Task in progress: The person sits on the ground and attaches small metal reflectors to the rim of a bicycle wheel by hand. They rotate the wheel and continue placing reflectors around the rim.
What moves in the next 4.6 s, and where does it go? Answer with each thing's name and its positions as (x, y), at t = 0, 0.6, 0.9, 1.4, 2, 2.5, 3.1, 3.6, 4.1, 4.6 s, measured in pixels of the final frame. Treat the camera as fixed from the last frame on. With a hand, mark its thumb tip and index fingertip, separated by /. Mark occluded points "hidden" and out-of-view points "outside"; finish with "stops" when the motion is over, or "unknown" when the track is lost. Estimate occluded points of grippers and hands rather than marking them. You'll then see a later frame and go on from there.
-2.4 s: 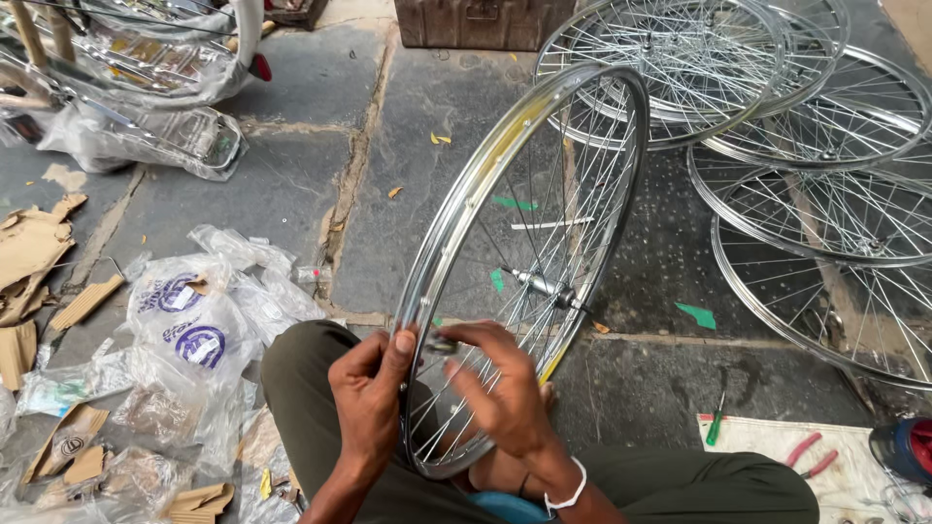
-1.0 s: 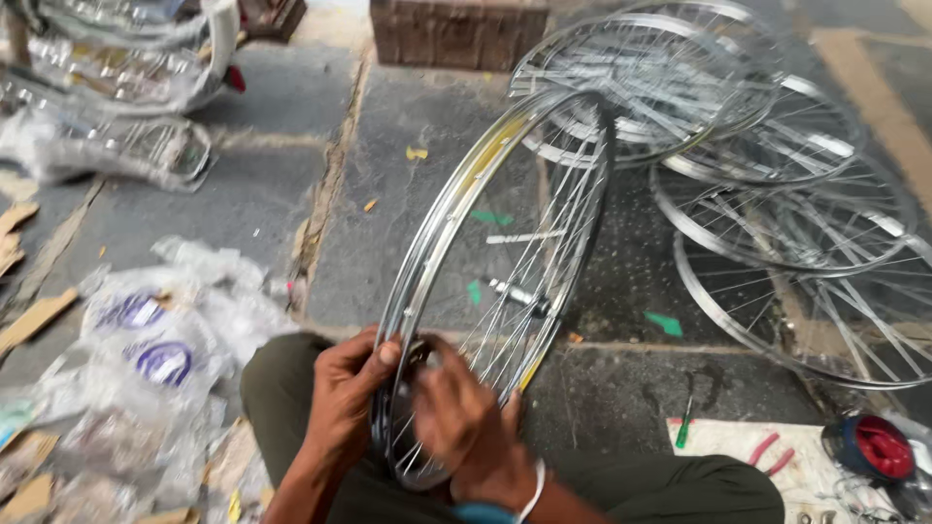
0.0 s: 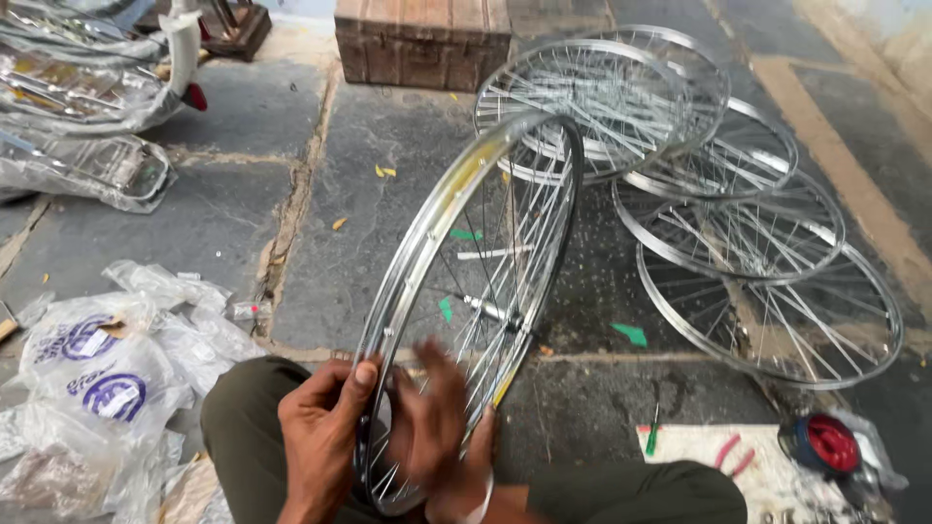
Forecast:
small round metal spoke key: hidden (397, 374) (404, 372) (414, 370) (396, 374) (411, 347) (389, 377) (398, 375) (408, 373) (405, 366)
left hand: (365, 370)/(377, 377) (370, 375)/(383, 370) (365, 370)/(366, 365) (369, 373)/(372, 365) (368, 366)/(376, 359) (363, 342)/(349, 389) (356, 365)/(361, 359) (365, 364)/(371, 358) (368, 369)/(375, 358) (380, 371)/(389, 365)
right hand: (405, 385)/(410, 368) (399, 398)/(404, 363) (395, 377)/(402, 358) (424, 371)/(435, 350) (398, 363)/(403, 355) (416, 362)/(426, 324) (391, 374)/(383, 356) (395, 381)/(403, 357) (389, 374)/(405, 360) (382, 380)/(403, 357)

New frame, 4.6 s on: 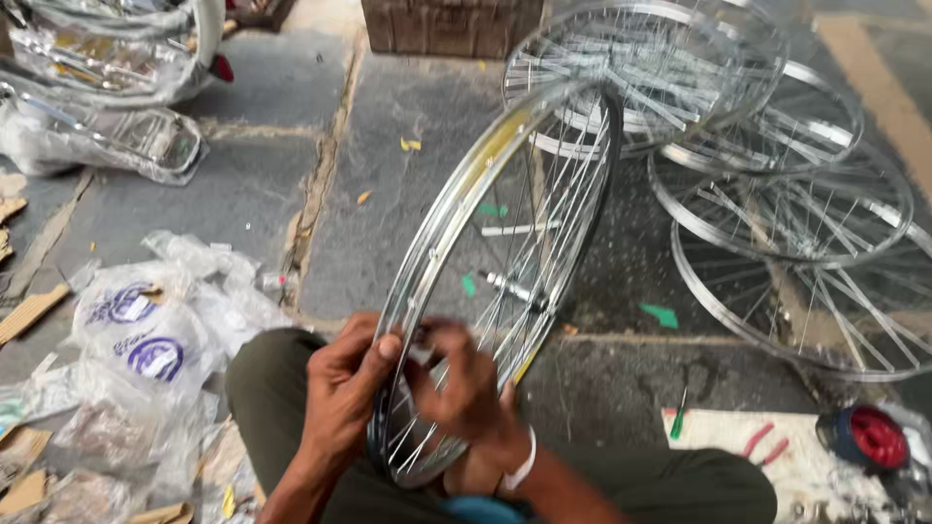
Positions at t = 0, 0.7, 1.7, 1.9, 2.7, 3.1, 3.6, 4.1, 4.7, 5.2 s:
left hand: (397, 351)/(406, 346) (387, 354)/(402, 343) (386, 353)/(393, 352) (383, 354)/(388, 347) (378, 350)/(361, 399) (386, 344)/(390, 348) (385, 337)/(397, 347) (383, 331)/(392, 336) (381, 330)/(389, 338) (386, 336)/(396, 346)
right hand: (400, 361)/(420, 338) (396, 374)/(414, 358) (403, 388)/(396, 350) (410, 352)/(417, 338) (426, 378)/(423, 359) (427, 359)/(433, 326) (415, 361)/(418, 347) (413, 354)/(424, 337) (400, 356)/(416, 338) (419, 341)/(421, 337)

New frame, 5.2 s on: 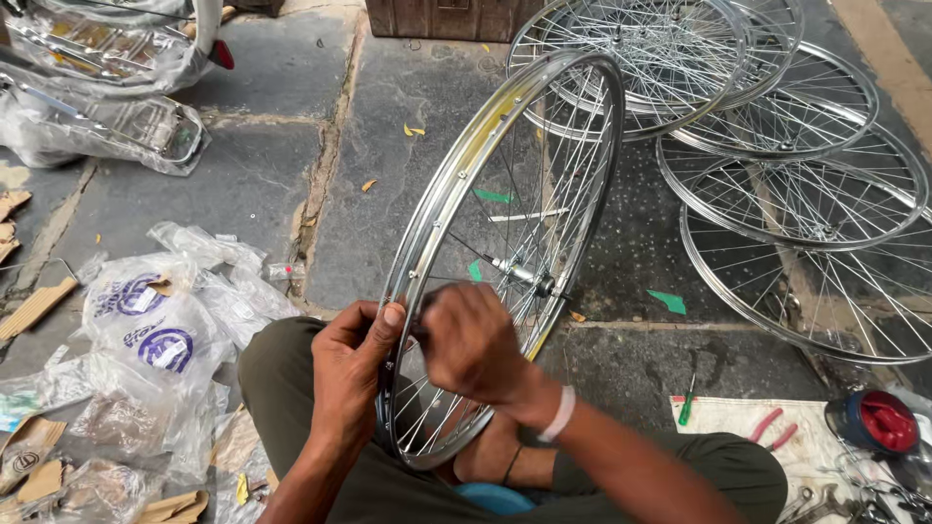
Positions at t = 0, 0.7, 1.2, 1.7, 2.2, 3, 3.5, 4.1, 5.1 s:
small round metal spoke key: hidden hidden (437, 307) (423, 350) (432, 346) hidden hidden hidden (426, 337)
left hand: (391, 311)/(401, 322) (393, 320)/(407, 323) (389, 306)/(369, 355) (389, 335)/(396, 334) (389, 334)/(391, 322) (389, 338)/(400, 337) (395, 343)/(403, 340) stops
right hand: (424, 318)/(427, 313) (416, 331)/(429, 318) (431, 328)/(440, 296) (409, 353)/(415, 336) (407, 339)/(427, 333) (423, 351)/(428, 324) (429, 362)/(430, 329) (411, 355)/(422, 324) (432, 358)/(431, 331)

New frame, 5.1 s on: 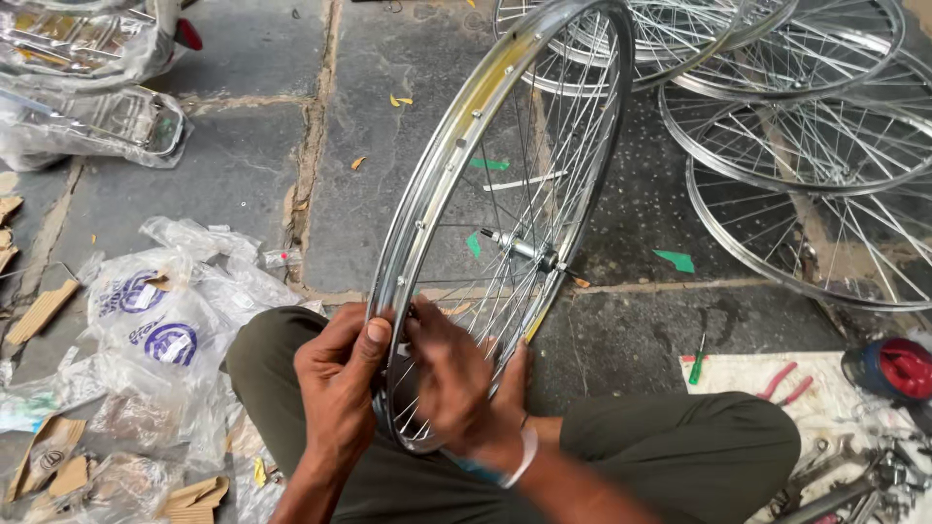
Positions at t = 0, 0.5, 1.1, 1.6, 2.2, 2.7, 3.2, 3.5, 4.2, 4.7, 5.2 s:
chrome spoked bicycle wheel with yellow patch: (504, 229) (505, 227) (506, 222) (488, 239) (490, 233) (490, 237) (490, 238) (490, 234) (500, 235) (496, 225) (497, 233)
small round metal spoke key: (412, 314) (414, 322) (417, 332) (456, 308) (405, 329) (413, 328) (418, 314) (416, 322) hidden hidden (440, 293)
left hand: (381, 325)/(393, 316) (378, 324)/(387, 318) (374, 325)/(377, 316) (381, 249)/(385, 304) (374, 319)/(386, 319) (379, 316)/(387, 315) (383, 320)/(399, 315) (387, 319)/(400, 321) (387, 310)/(395, 304) (386, 319)/(405, 318) (359, 273)/(374, 299)
right hand: (420, 336)/(416, 308) (419, 337)/(418, 305) (396, 322)/(401, 314) (448, 314)/(466, 293) (414, 343)/(411, 308) (407, 361)/(395, 322) (397, 334)/(413, 304) (407, 328)/(418, 303) (413, 330)/(422, 313) (409, 337)/(419, 319) (429, 312)/(444, 288)

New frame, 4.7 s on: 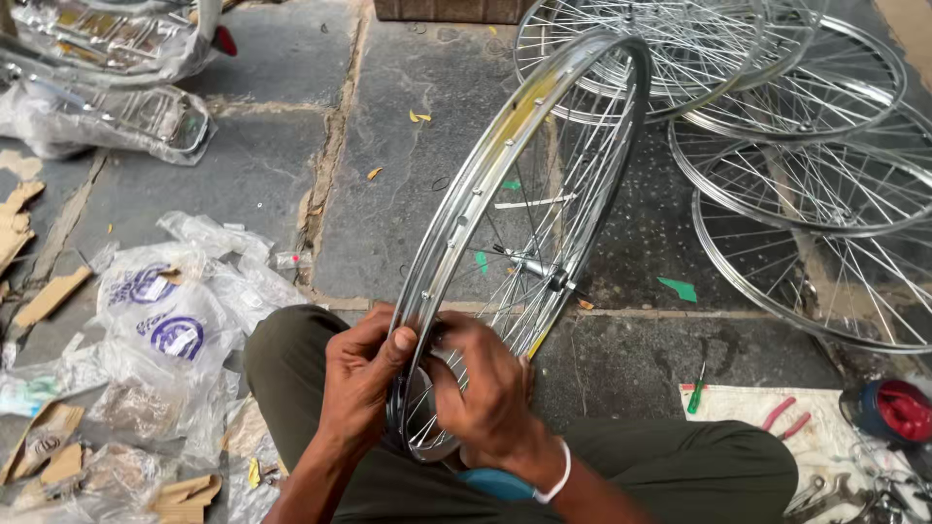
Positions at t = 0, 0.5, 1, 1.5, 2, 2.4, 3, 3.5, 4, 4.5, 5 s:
chrome spoked bicycle wheel with yellow patch: (523, 250) (522, 258) (522, 265) (526, 266) (519, 272) (516, 280) (518, 281) (518, 281) (517, 291) (507, 283) (509, 284)
small round metal spoke key: hidden (464, 313) (439, 297) (446, 295) (460, 288) hidden hidden hidden hidden (442, 349) (438, 345)
left hand: (412, 335)/(428, 335) (387, 288)/(398, 315) (414, 281)/(412, 287) (421, 278)/(422, 284) (428, 287)/(437, 289) (423, 291)/(426, 290) (422, 293)/(426, 287) (435, 300)/(448, 302) (446, 236)/(432, 264) (402, 345)/(400, 365) (407, 346)/(415, 350)
right hand: (429, 355)/(441, 338) (452, 331)/(468, 308) (443, 303)/(444, 285) (436, 329)/(423, 282) (430, 302)/(447, 278) (435, 296)/(457, 281) (442, 303)/(456, 293) (433, 317)/(444, 287) (455, 316)/(457, 299) (447, 377)/(441, 331) (421, 366)/(440, 337)

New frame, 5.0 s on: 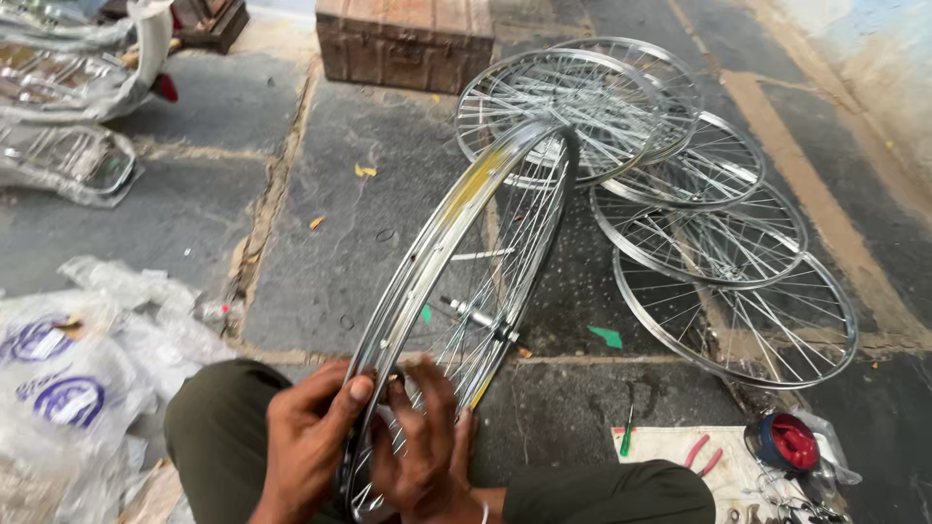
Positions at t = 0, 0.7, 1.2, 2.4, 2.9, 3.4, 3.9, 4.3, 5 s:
chrome spoked bicycle wheel with yellow patch: (462, 320) (466, 310) (476, 309) (467, 310) (466, 305) (468, 303) (466, 302) (476, 300) (478, 293)
small round metal spoke key: (395, 380) hidden hidden (391, 392) (383, 384) (386, 386) (388, 389) (390, 391) (396, 338)
left hand: (363, 383)/(369, 387) (360, 385)/(361, 385) (373, 376)/(372, 366) (359, 388)/(366, 394) (355, 389)/(362, 397) (363, 395)/(376, 391) (359, 396)/(367, 398) (358, 375)/(364, 376) (366, 336)/(372, 342)
right hand: (377, 402)/(397, 372) (381, 420)/(375, 377) (386, 390)/(399, 374) (381, 421)/(376, 388) (375, 416)/(380, 371) (394, 413)/(407, 384) (386, 419)/(390, 380) (404, 381)/(391, 362) (390, 380)/(379, 339)

